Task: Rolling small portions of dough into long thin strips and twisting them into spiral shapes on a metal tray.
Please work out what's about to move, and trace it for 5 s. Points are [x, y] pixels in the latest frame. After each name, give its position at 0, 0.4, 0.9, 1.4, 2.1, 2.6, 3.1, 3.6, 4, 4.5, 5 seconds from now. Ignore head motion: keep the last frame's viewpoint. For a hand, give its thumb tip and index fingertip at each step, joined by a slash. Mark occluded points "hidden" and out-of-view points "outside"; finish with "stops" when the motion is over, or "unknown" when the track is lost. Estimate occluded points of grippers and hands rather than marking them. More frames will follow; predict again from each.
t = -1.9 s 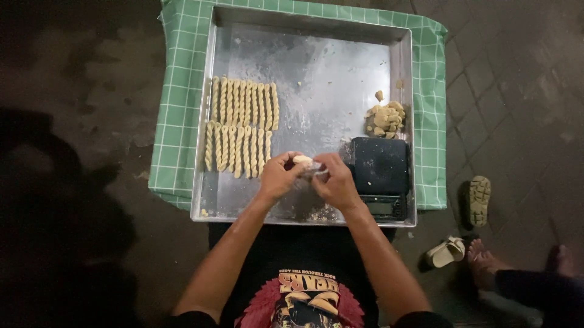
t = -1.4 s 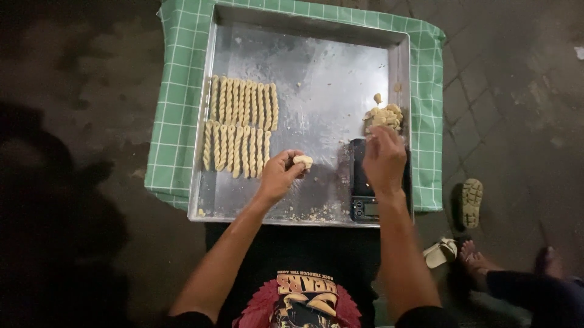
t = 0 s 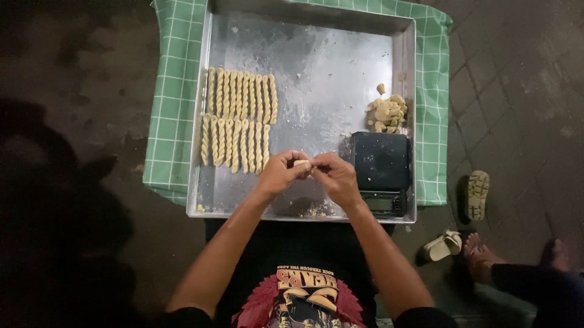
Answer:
small pale dough portion: [304, 164] [313, 166] [317, 172] [378, 161] [384, 154] [328, 139] [319, 141] [320, 137] [314, 131] [316, 133] [321, 137]
tiny dough scrap: hidden hidden hidden [308, 164] [337, 142] [360, 125] stops
left hand: [310, 166]/[308, 160] [308, 164]/[308, 163] [309, 169]/[309, 167] [305, 160]/[307, 159] [393, 133]/[386, 111] [327, 140]/[324, 134] [321, 136]/[325, 131] [318, 134]/[321, 131] [312, 129]/[315, 124] [317, 130]/[317, 128] [321, 139]/[325, 131]
right hand: [310, 169]/[312, 162] [309, 171]/[312, 159] [312, 170]/[312, 166] [384, 157]/[392, 145] [387, 161]/[396, 154] [332, 145]/[332, 142] [321, 143]/[323, 136] [323, 140]/[327, 137] [318, 134]/[321, 129] [318, 137]/[320, 129] [321, 140]/[325, 130]

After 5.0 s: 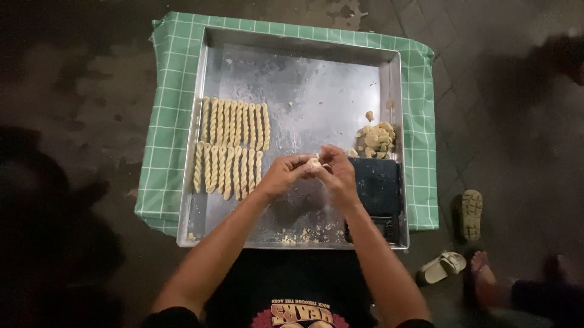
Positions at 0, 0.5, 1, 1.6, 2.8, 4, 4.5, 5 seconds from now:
left hand: [314, 166]/[317, 157] [311, 162]/[315, 160] [310, 161]/[313, 156] [307, 157]/[306, 156] [312, 164]/[314, 157] stops
right hand: [314, 167]/[318, 157] [310, 163]/[311, 160] [311, 165]/[315, 163] [308, 167]/[309, 164] [312, 166]/[316, 163] [316, 161]/[319, 161] [313, 167]/[311, 170] [316, 162]/[318, 161]

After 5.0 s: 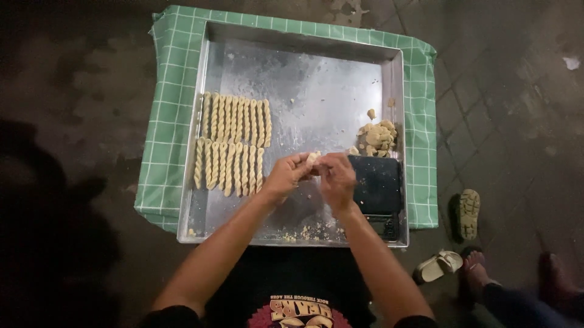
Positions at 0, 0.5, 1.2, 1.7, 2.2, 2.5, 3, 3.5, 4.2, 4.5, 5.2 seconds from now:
small pale dough portion: [313, 159] [310, 162] [311, 164] [312, 162] [310, 164] [314, 161] [309, 160] [312, 169] [309, 166] [311, 164] [313, 171]
left hand: [314, 160]/[316, 157] [314, 161]/[319, 161] [311, 159]/[317, 167] [318, 165]/[324, 166] [312, 166]/[320, 170] [313, 163]/[319, 164] [314, 157]/[312, 158] [315, 171]/[320, 170] [314, 163]/[317, 175] [313, 165]/[316, 158] [316, 171]/[322, 170]
right hand: [317, 160]/[320, 159] [312, 165]/[315, 161] [314, 165]/[314, 165] [318, 162]/[320, 158] [314, 168]/[316, 159] [317, 162]/[320, 158] [311, 163]/[312, 161] [311, 174]/[314, 167] [311, 167]/[313, 162] [316, 164]/[319, 160] [313, 169]/[312, 162]

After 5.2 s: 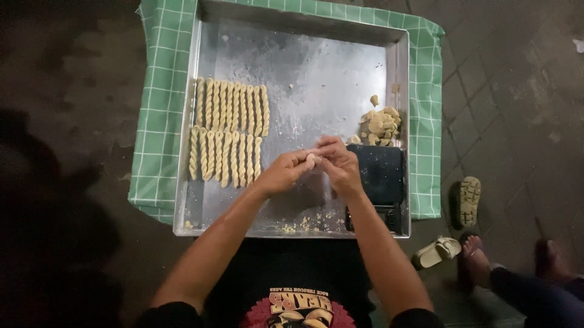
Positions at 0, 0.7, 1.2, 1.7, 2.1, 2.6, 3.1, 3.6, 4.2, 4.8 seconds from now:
small pale dough portion: [313, 160] [311, 165] [309, 151] [312, 156] [311, 154] [315, 148] [314, 157] [311, 153] [312, 152] [310, 160]
left hand: [316, 160]/[323, 159] [316, 160]/[326, 157] [311, 147]/[318, 153] [318, 163]/[327, 155] [312, 151]/[322, 160] [314, 155]/[316, 141] [315, 153]/[319, 155] [310, 148]/[318, 156] [320, 161]/[326, 152] [315, 158]/[325, 159]
right hand: [313, 158]/[312, 151] [309, 165]/[313, 154] [313, 154]/[313, 153] [317, 155]/[320, 151] [312, 157]/[313, 156] [320, 148]/[321, 146] [312, 156]/[315, 152] [309, 159]/[313, 149] [317, 152]/[319, 148] [312, 160]/[315, 156]

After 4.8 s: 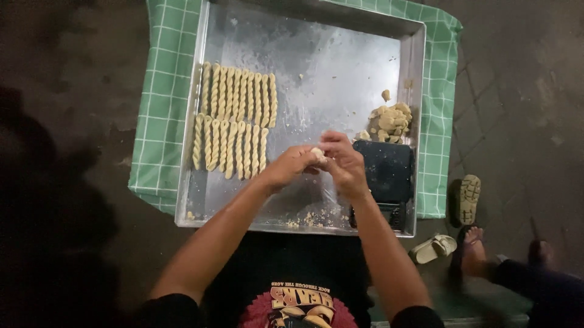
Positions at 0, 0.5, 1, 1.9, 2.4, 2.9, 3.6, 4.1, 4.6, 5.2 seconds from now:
left hand: [323, 153]/[333, 154] [321, 144]/[326, 145] [323, 159]/[326, 141] [324, 157]/[330, 148] [320, 156]/[329, 151] [322, 146]/[329, 154] [318, 146]/[328, 156] [321, 150]/[324, 141] [326, 145]/[328, 151] [316, 147]/[325, 153]
right hand: [320, 155]/[322, 151] [322, 149]/[323, 146] [323, 154]/[325, 147] [323, 155]/[324, 147] [319, 154]/[323, 144] [322, 151]/[322, 148] [321, 152]/[321, 150] [328, 146]/[327, 142] [317, 160]/[325, 151] [318, 154]/[319, 146]

